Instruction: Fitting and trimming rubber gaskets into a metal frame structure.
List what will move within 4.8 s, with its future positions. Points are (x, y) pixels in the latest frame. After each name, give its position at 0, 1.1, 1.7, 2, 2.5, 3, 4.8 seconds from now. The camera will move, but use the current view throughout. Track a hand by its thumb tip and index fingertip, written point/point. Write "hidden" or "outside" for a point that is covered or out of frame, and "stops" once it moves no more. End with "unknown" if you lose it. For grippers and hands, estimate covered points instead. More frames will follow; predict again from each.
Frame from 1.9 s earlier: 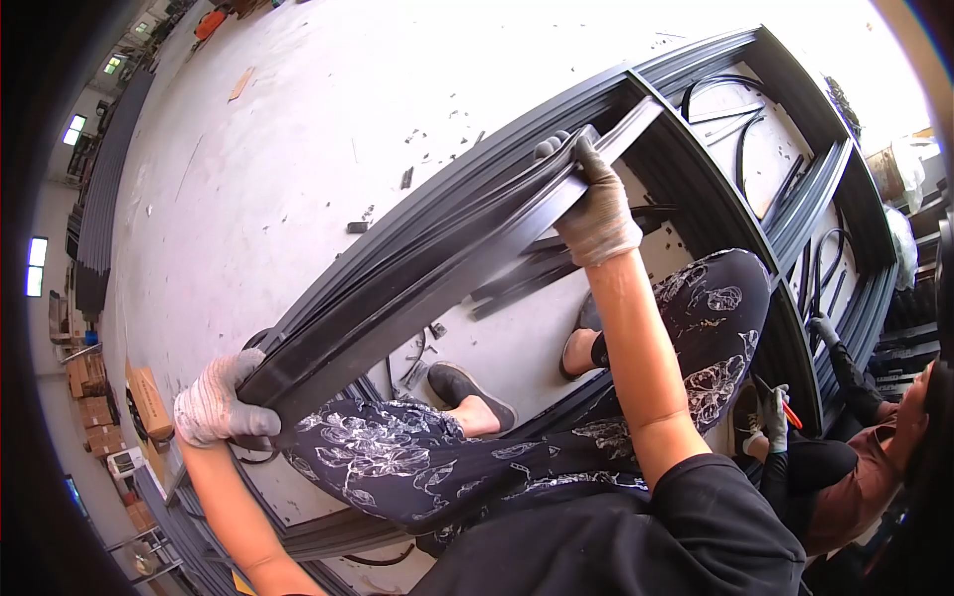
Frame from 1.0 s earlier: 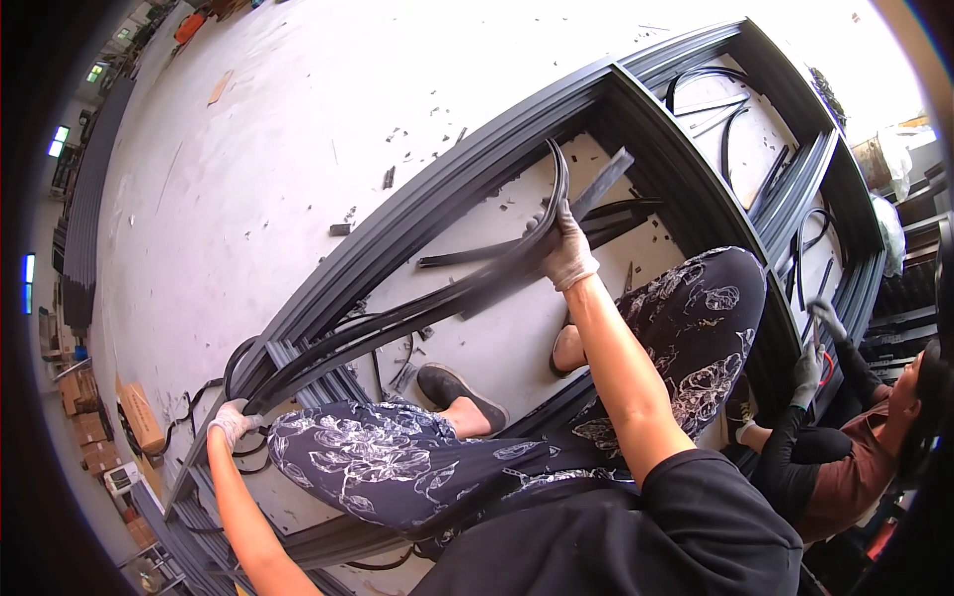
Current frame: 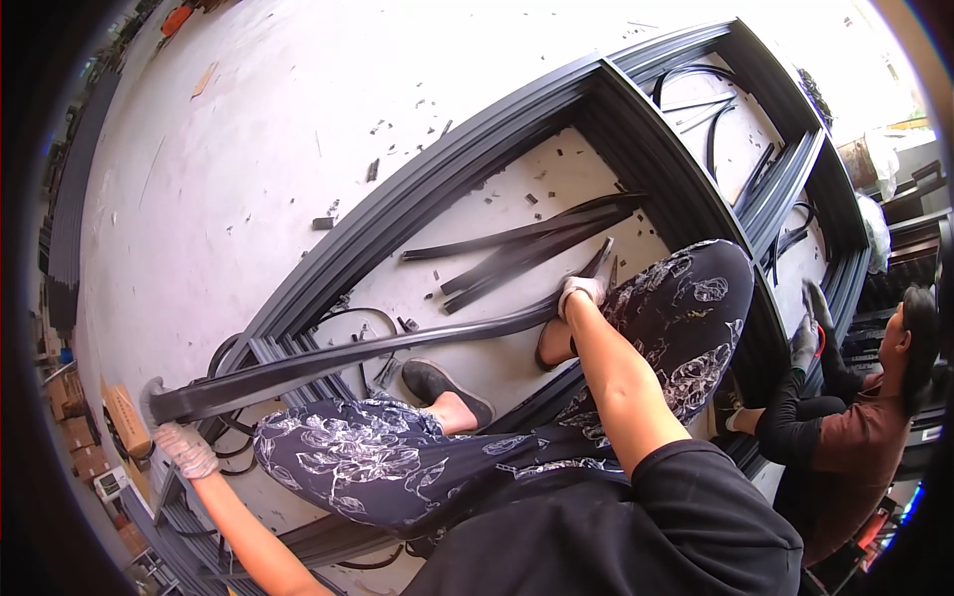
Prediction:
black rubber gasket strip: (373, 347) (332, 176) (436, 249) (436, 209) (441, 216) (430, 230) (420, 209)
left hand: (167, 383)/(168, 370) (148, 388)/(132, 367) (223, 417)/(222, 413) (237, 365)/(236, 354) (268, 380)/(270, 351) (296, 395)/(295, 398) (285, 335)/(282, 334)
right hand: (591, 290)/(602, 289) (648, 8)/(633, 5) (626, 107)/(612, 111) (628, 93)/(609, 99) (619, 92)/(603, 92) (616, 120)/(616, 105) (633, 113)/(641, 108)

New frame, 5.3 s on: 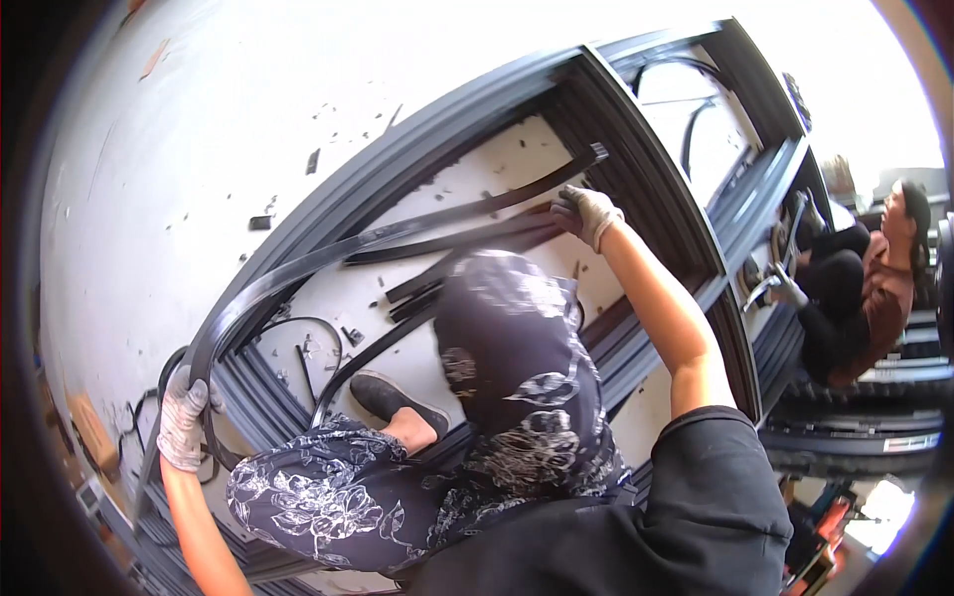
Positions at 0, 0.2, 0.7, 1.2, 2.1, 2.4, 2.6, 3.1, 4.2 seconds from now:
black rubber gasket strip: (365, 238) (406, 229) (434, 227) (420, 237) (381, 253) (354, 262) (348, 266) (341, 276) (355, 271)
metal scissors: hidden (570, 303) (565, 296) (663, 276) (474, 397) (415, 398) (402, 406) (400, 426) (408, 427)
left hand: (200, 385)/(211, 385) (221, 370)/(216, 366) (341, 296)/(334, 287) (366, 332)/(366, 329) (351, 351)/(353, 356) (343, 369)/(343, 373) (346, 384)/(345, 385) (353, 416)/(359, 417) (354, 422)/(368, 424)
right hand: (573, 184)/(566, 193) (642, 227)/(636, 229) (565, 311)/(574, 306) (642, 276)/(642, 252) (491, 428)/(484, 392) (414, 415)/(421, 401) (397, 432)/(404, 403) (402, 448)/(400, 421) (408, 448)/(407, 432)

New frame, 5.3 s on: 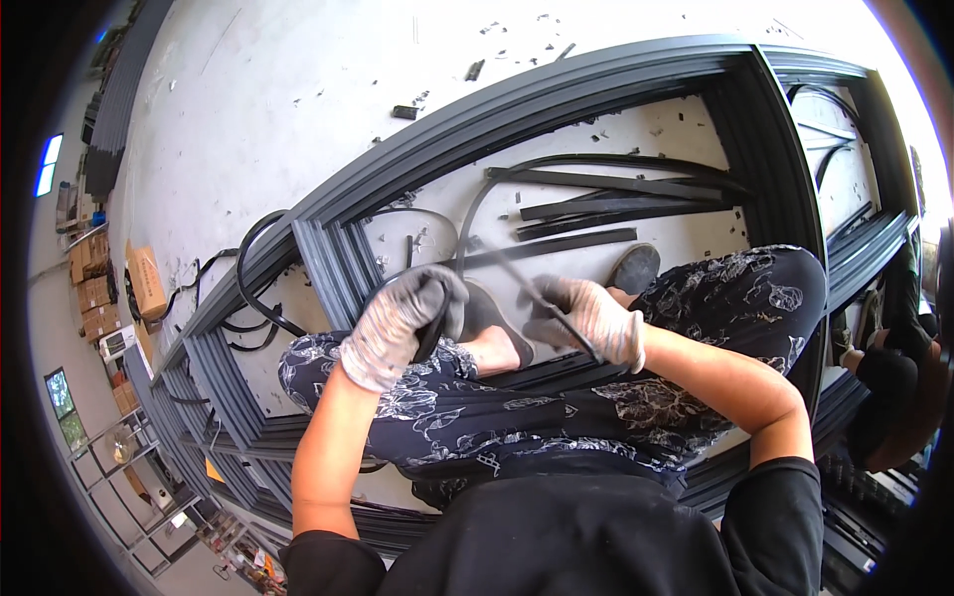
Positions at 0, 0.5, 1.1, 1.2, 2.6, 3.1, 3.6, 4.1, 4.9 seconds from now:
black rubber gasket strip: (432, 331) (516, 307) (658, 145) (649, 143) (530, 131) (485, 157) (491, 152) (438, 151) (513, 172)
metal scissors: (541, 301) (567, 206) hidden hidden (742, 72) hidden hidden hidden (523, 341)
left hand: (438, 288)/(460, 298) (557, 182)/(566, 167) (417, 302)/(416, 330) (384, 331)/(391, 338) (280, 254)/(275, 247) (295, 244)/(285, 245) (299, 233)/(289, 239) (337, 261)/(339, 262) (469, 323)/(466, 329)
right hand: (528, 340)/(525, 313) (556, 256)/(571, 208) unknown

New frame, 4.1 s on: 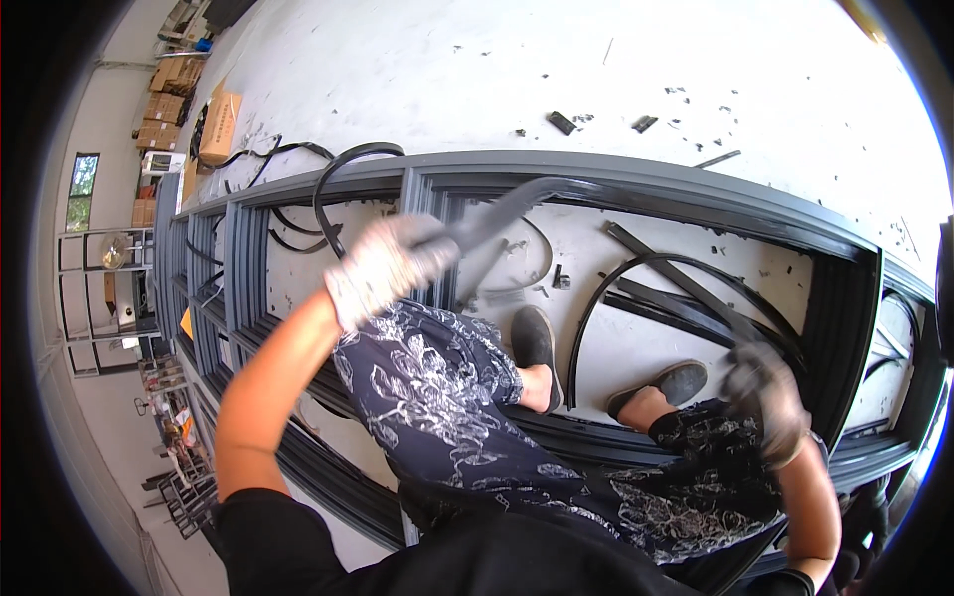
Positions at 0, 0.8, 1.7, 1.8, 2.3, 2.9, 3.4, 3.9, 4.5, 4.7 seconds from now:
black rubber gasket strip: (596, 191) (645, 240) (653, 235) (646, 236) (654, 229) stops
long black rubber gasket strip: (328, 170) (328, 170) (328, 170) (328, 170) (328, 170) (328, 170) (328, 170) (315, 214) (481, 264) (496, 277)
metal scissors: hidden (590, 420) (580, 424) (580, 422) (598, 412) (646, 366) (679, 373) (646, 378) (810, 300) (812, 299)
short black rubber offcut: hidden hidden hidden hidden (471, 411) (576, 307) (610, 217) (638, 128) stops
left hand: (461, 255)/(457, 252) (557, 384)/(547, 384) (549, 388)/(540, 405) (551, 390)/(540, 406) (550, 380)/(549, 393) (600, 329)/(605, 336) (418, 119)/(408, 89) (375, 414)/(373, 398) (715, 292)/(714, 267) (708, 308)/(721, 282)
right hand: (743, 360)/(730, 361) (572, 451)/(573, 418) (560, 443)/(564, 427) (562, 446)/(566, 430) (579, 421)/(577, 408) (612, 386)/(618, 369) (647, 391)/(646, 387) (616, 391)/(618, 381) (775, 295)/(781, 275) (787, 278)/(785, 276)

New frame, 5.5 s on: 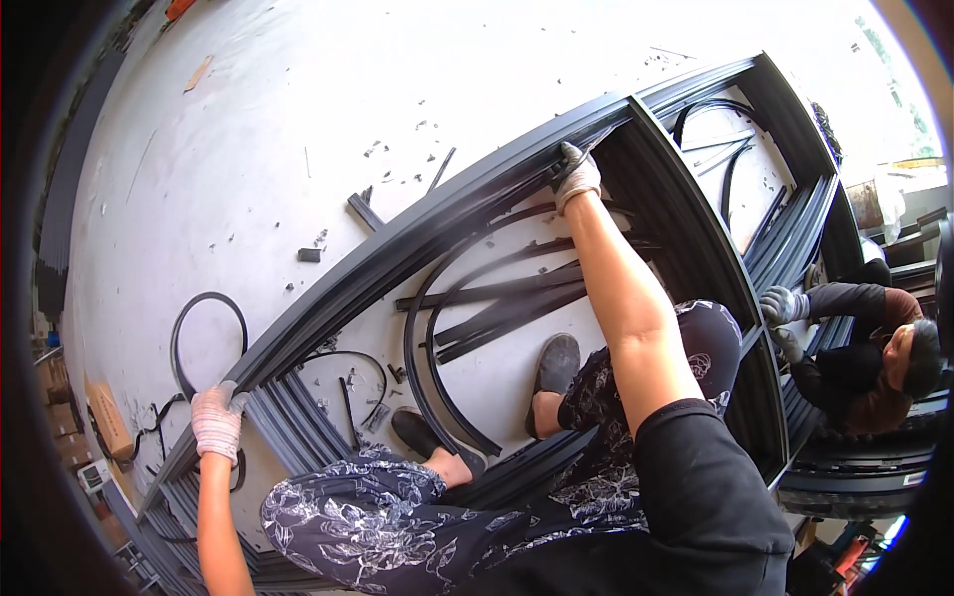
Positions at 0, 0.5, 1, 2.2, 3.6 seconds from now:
long black rubber gasket strip: (313, 335) (316, 347) (303, 375) (281, 366) (374, 428)
metal scissors: (584, 153) (587, 144) hidden (599, 178) hidden
left hand: (244, 399)/(231, 389) (266, 414)/(255, 410) (251, 421)/(247, 422) (238, 411)/(236, 417) (377, 465)/(369, 446)
right hand: (565, 142)/(567, 142) (565, 142)/(569, 139) (601, 158)/(594, 149) (588, 178)/(585, 185) (432, 503)/(424, 472)

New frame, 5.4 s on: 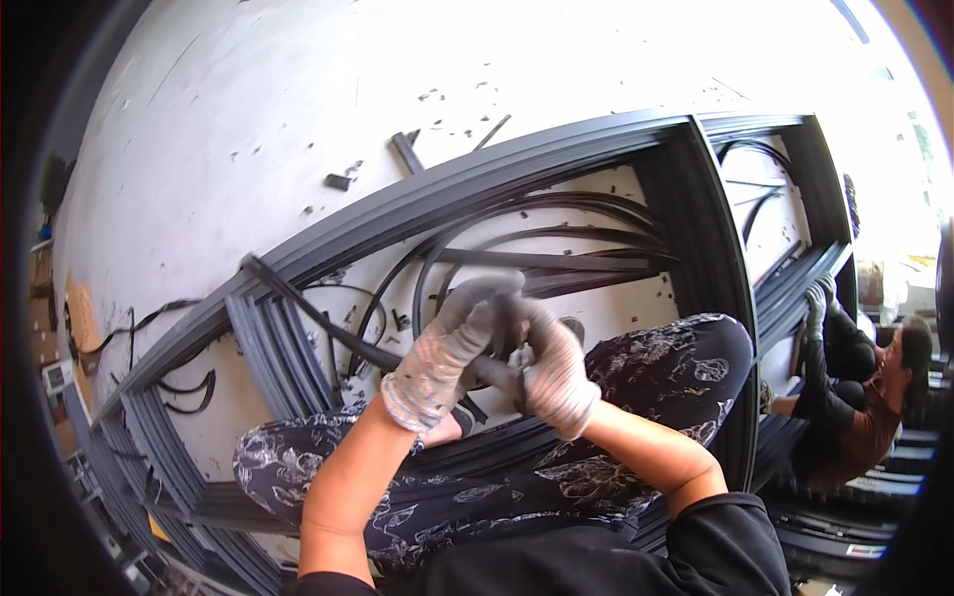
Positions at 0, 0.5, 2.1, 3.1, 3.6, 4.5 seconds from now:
long black rubber gasket strip: (350, 340) (452, 270) (499, 308) (422, 247) (421, 262) (364, 250)
metal scissors: (520, 340) (795, 234) (690, 189) (667, 143) (668, 159) hidden
left hand: (483, 314)/(518, 306) (346, 296)/(334, 263) (384, 404)/(360, 410) (264, 367)/(255, 375) (265, 397)/(256, 406) (247, 320)/(237, 320)
right hand: (477, 370)/(495, 311) (797, 223)/(809, 205) (673, 164)/(665, 166) (654, 141)/(647, 135) (643, 149)/(647, 148) (645, 155)/(643, 137)

